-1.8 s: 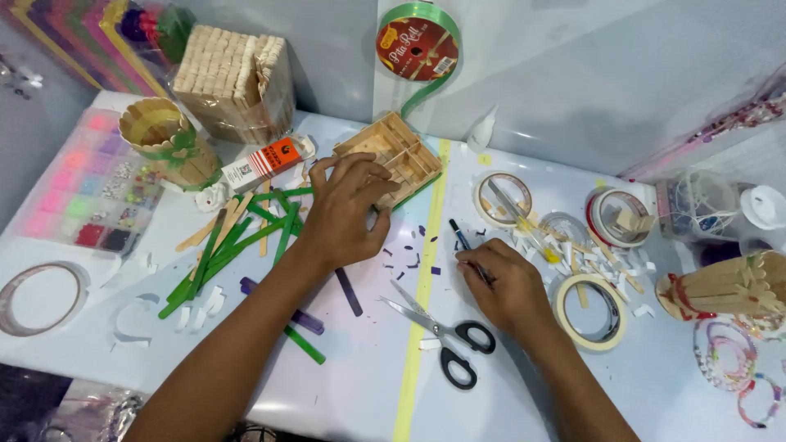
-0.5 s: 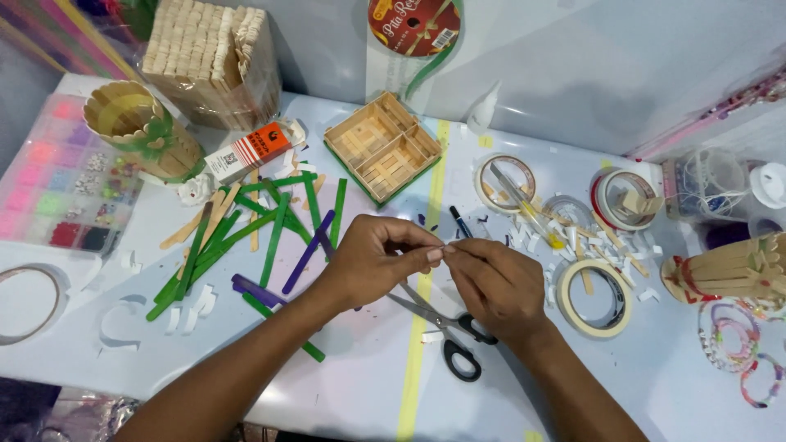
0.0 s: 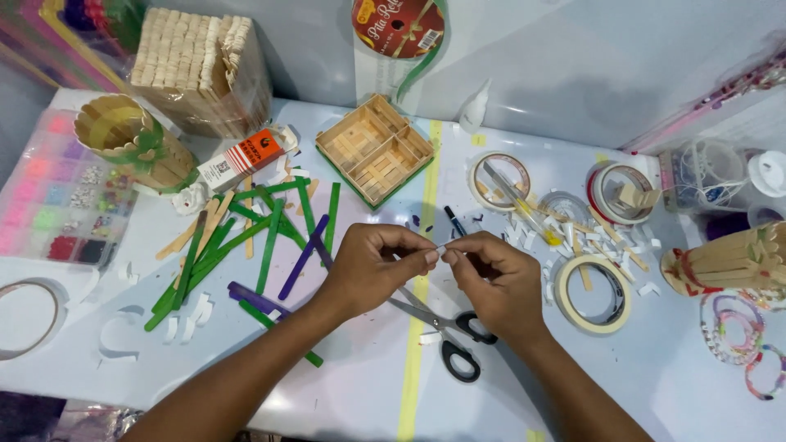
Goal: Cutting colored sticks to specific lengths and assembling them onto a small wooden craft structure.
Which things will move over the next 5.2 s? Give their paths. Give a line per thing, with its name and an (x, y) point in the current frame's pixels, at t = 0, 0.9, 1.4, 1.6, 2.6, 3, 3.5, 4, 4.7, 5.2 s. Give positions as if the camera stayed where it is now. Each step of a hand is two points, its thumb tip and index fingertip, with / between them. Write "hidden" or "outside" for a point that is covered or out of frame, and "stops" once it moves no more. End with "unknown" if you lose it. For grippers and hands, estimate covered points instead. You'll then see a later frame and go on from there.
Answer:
black-handled scissors: (443, 327) (443, 327) (440, 326) (441, 323) (464, 256) (430, 263) (426, 260) stops
small purple stick piece: (441, 248) (413, 233) (359, 190) (353, 185) (396, 222) (412, 233) stops
left hand: (433, 256)/(439, 249) (411, 234)/(416, 233) (354, 188)/(359, 186) (343, 183)/(352, 182) (392, 218)/(396, 216) (407, 229)/(411, 228) stops
right hand: (455, 252)/(444, 251) (468, 333)/(462, 299) (461, 367)/(455, 326) (461, 360)/(457, 328) (455, 296)/(462, 311) (420, 304)/(415, 292) (418, 298)/(413, 290) (418, 294)/(410, 287) (419, 297)/(416, 294) (423, 298)/(420, 294)

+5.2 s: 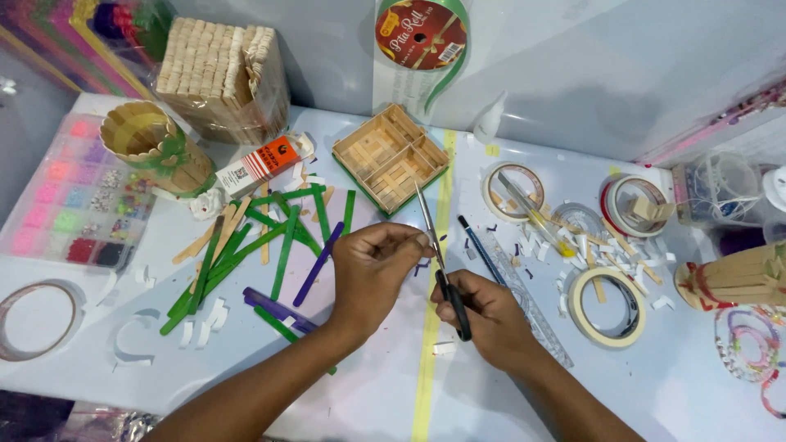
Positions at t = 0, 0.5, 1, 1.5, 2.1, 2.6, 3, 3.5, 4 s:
left hand: (426, 235)/(430, 243) (427, 240)/(431, 242) (432, 245)/(436, 246) (431, 249)/(435, 245) (433, 248)/(439, 240) (434, 251)/(437, 250) (435, 254)/(436, 252) (428, 261)/(433, 258) (429, 247)/(433, 243)
right hand: (439, 307)/(435, 302) (439, 307)/(437, 300) (443, 311)/(440, 302) (447, 312)/(445, 307) (451, 310)/(446, 300) (448, 314)/(442, 304) (449, 320)/(446, 309) (450, 323)/(453, 319) (450, 311)/(444, 301)

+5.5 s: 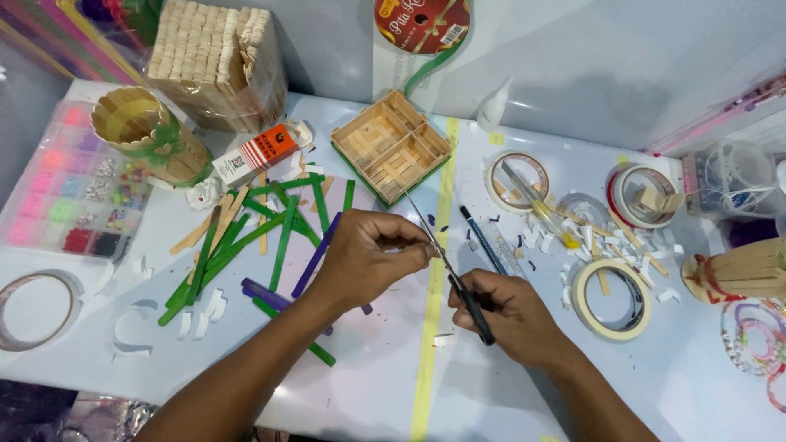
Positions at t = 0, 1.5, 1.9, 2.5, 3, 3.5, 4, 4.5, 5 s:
left hand: (430, 252)/(437, 248) (444, 243)/(442, 243) (441, 250)/(440, 244) (437, 251)/(437, 246) (436, 251)/(436, 246) (426, 254)/(433, 249) (444, 240)/(445, 233) (436, 238)/(437, 234) (436, 247)/(439, 247)
right hand: (453, 315)/(454, 310) (445, 303)/(442, 294) (448, 311)/(440, 299) (449, 312)/(448, 303) (454, 316)/(455, 307) (453, 315)/(459, 316) (444, 300)/(448, 301) (438, 308)/(439, 300) (447, 312)/(442, 301)

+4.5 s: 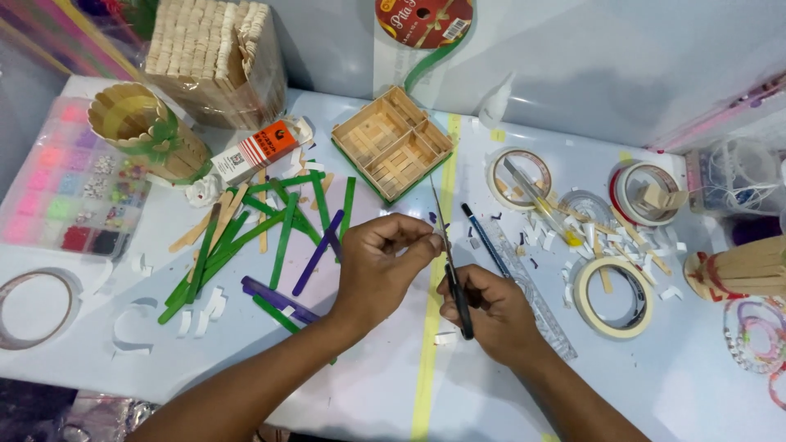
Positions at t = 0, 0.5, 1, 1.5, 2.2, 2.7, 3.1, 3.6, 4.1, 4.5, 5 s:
left hand: (438, 236)/(439, 232) (438, 245)/(441, 245) (438, 248)/(439, 247) (433, 252)/(439, 245) (441, 240)/(442, 236) (437, 247)/(440, 245) (437, 250)/(441, 245) (438, 249)/(441, 245) (441, 238)/(441, 234) (438, 242)/(441, 237) (437, 243)/(442, 242)
right hand: (440, 306)/(441, 298) (449, 310)/(444, 299) (455, 316)/(454, 307) (454, 314)/(459, 311) (440, 303)/(445, 295) (443, 306)/(455, 302) (449, 309)/(460, 309) (454, 310)/(462, 309) (437, 298)/(443, 295) (440, 303)/(447, 297) (445, 306)/(456, 307)

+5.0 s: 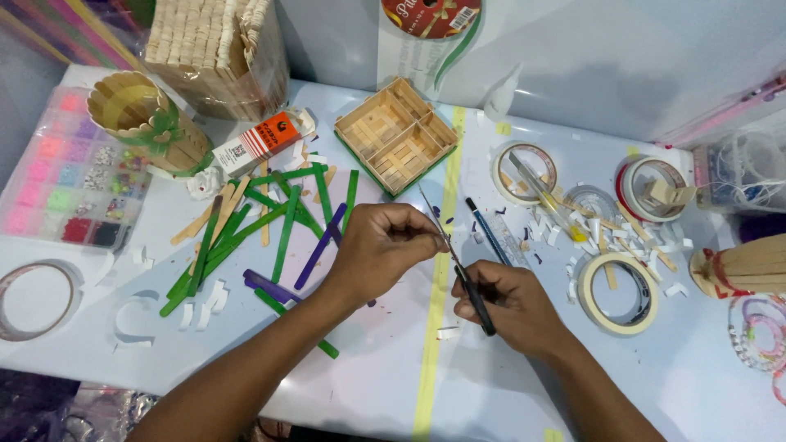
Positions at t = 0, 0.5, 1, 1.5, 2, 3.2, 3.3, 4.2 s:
black-handled scissors: (457, 263) (458, 256) (456, 255) (457, 250) (459, 256) (458, 264) (459, 265) (503, 232)
small purple stick piece: (443, 239) (448, 235) (446, 234) (448, 230) (449, 239) (443, 249) (441, 249) (455, 268)
left hand: (442, 238)/(446, 237) (444, 237)/(449, 229) (445, 236)/(447, 231) (447, 232)/(449, 230) (448, 240)/(452, 235) (434, 252)/(441, 245) (435, 252)/(441, 245) (453, 278)/(451, 276)
right hand: (448, 302)/(460, 303) (448, 294)/(458, 296) (443, 298)/(455, 294) (445, 290)/(454, 285) (448, 296)/(454, 294) (454, 309)/(467, 306) (456, 311)/(468, 306) (458, 272)/(469, 255)

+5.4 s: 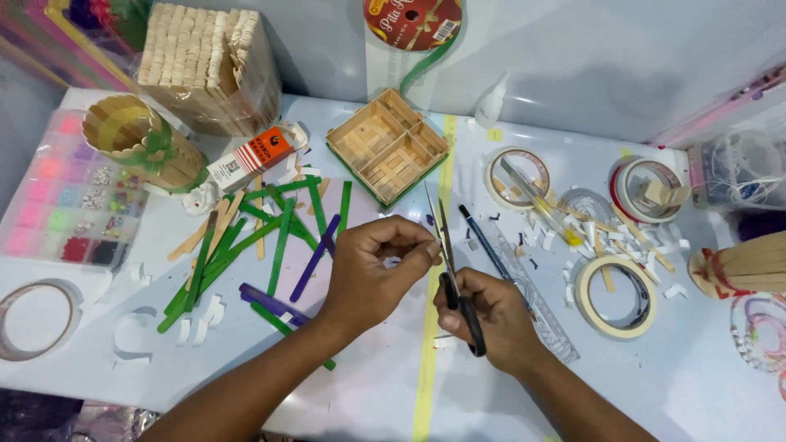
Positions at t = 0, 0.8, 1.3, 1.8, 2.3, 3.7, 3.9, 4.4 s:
black-handled scissors: (448, 270) (447, 268) (447, 266) (447, 264) (452, 271) (510, 236) (512, 233) (521, 230)
left hand: (437, 246)/(436, 249) (433, 247)/(435, 251) (431, 248)/(435, 250) (429, 246)/(431, 252) (429, 251)/(429, 257) (402, 224)/(403, 231) (401, 228)/(403, 233) (392, 249)/(402, 240)
right hand: (438, 313)/(438, 306) (435, 309)/(438, 306) (432, 308)/(439, 305) (438, 309)/(444, 307) (446, 317)/(453, 310) (495, 285)/(507, 283) (494, 278)/(505, 279) (501, 271)/(508, 268)

